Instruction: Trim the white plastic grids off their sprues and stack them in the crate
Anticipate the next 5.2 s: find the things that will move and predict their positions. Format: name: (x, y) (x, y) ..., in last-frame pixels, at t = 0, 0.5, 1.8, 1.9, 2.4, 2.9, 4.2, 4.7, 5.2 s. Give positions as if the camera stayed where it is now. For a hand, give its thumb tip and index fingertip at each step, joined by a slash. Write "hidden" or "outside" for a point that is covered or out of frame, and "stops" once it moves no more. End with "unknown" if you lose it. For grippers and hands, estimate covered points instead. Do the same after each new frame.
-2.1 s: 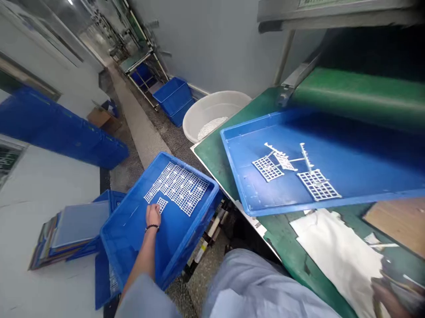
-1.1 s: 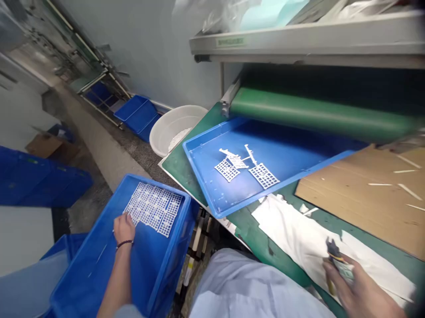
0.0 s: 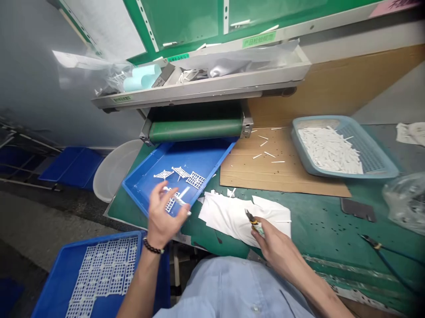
yellow-handled cutters: (255, 224) (235, 225) (230, 227) (230, 228) (229, 227) (230, 226) (248, 225) hidden hidden
white plastic grid: (177, 200) (222, 218) (219, 219) (219, 218) (219, 218) (219, 217) (199, 232) (95, 317) (76, 307)
left hand: (188, 204)/(182, 191) (229, 230)/(215, 204) (228, 232)/(212, 205) (228, 232)/(212, 205) (227, 232)/(212, 205) (227, 232)/(212, 205) (204, 244)/(196, 231) outside/(99, 316) (99, 287)/(92, 282)
right hand: (257, 230)/(252, 221) (249, 238)/(240, 231) (237, 233)/(233, 229) (236, 233)/(233, 230) (237, 232)/(233, 229) (238, 233)/(233, 230) (244, 235)/(248, 228) unknown

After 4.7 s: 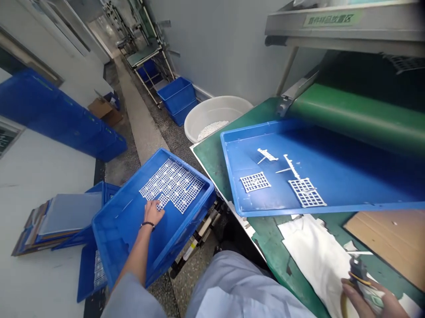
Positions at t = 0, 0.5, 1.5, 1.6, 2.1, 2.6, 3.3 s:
yellow-handled cutters: hidden hidden outside outside (352, 298) (341, 285) (337, 283)
white plastic grid: (161, 202) (163, 192) (199, 207) stops
white plastic grid: (255, 182) (255, 182) (318, 230) (337, 248) (338, 270) (335, 264) (336, 258)
left hand: (161, 208)/(160, 202) (172, 191)/(169, 184) (319, 215)/(328, 223) (335, 246)/(349, 258) (339, 292)/(346, 246) (342, 292)/(344, 240) (320, 268)/(333, 234)

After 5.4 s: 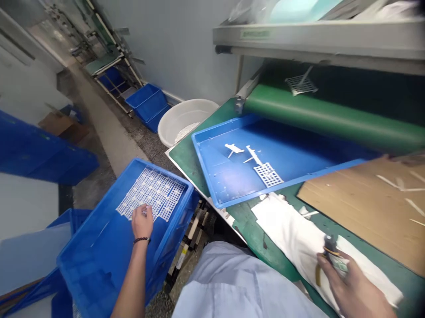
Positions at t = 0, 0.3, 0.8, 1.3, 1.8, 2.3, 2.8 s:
yellow-handled cutters: hidden (334, 256) outside (395, 317) outside (357, 276) (310, 251)
white plastic grid: (145, 213) (158, 218) stops
white plastic grid: (234, 148) (234, 148) (232, 143) (244, 157) (285, 218) (294, 225) (293, 233)
left hand: (152, 206)/(150, 204) (232, 174)/(232, 168) (249, 152)/(241, 145) (266, 161)/(260, 139) (301, 231)/(307, 210) (316, 253)/(316, 214) (309, 253)/(307, 220)

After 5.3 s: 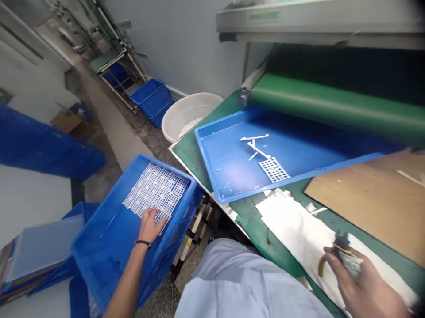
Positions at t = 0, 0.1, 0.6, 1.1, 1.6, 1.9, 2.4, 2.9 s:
yellow-handled cutters: hidden (342, 253) (384, 297) outside (370, 267) (338, 258) (310, 243) (306, 244)
white plastic grid: (161, 217) (162, 220) (169, 218) (177, 216) (188, 213) stops
white plastic grid: (259, 151) (259, 151) (259, 151) (250, 168) (293, 203) (295, 228) (301, 231) (300, 231)
left hand: (165, 217)/(161, 212) (172, 200)/(168, 195) (257, 152)/(270, 146) (261, 182)/(263, 160) (302, 220)/(311, 185) (308, 250)/(315, 218) (306, 247)/(308, 212) (304, 247)/(307, 211)

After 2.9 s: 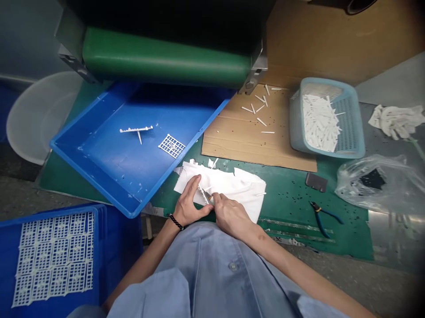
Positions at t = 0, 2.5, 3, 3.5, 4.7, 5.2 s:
yellow-handled cutters: (212, 199) hidden hidden (258, 208) (206, 194) (205, 194)
white plastic grid: (203, 195) (16, 317) stops
white plastic grid: (136, 130) (136, 130) (136, 132) (139, 157) (196, 190) (196, 189)
left hand: (209, 205)/(200, 177) outside (126, 143)/(137, 125) (147, 166)/(139, 140) (201, 203)/(194, 171) (202, 202)/(194, 171)

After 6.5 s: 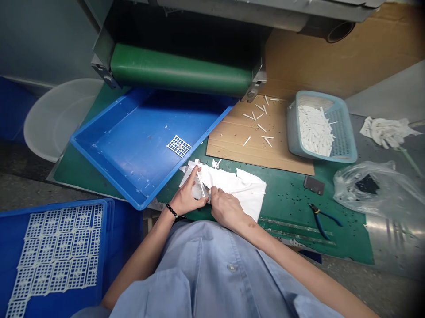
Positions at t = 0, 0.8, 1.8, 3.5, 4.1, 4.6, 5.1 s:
yellow-handled cutters: (210, 193) (210, 192) (209, 190) hidden hidden (234, 191) (254, 216)
white plastic grid: (200, 185) (201, 185) (200, 182) (67, 278) outside outside hidden
left hand: (205, 199)/(198, 166) (206, 198)/(198, 166) (205, 197)/(199, 166) (68, 287)/(74, 282) outside (44, 239)/(33, 227) (180, 155)/(177, 144)

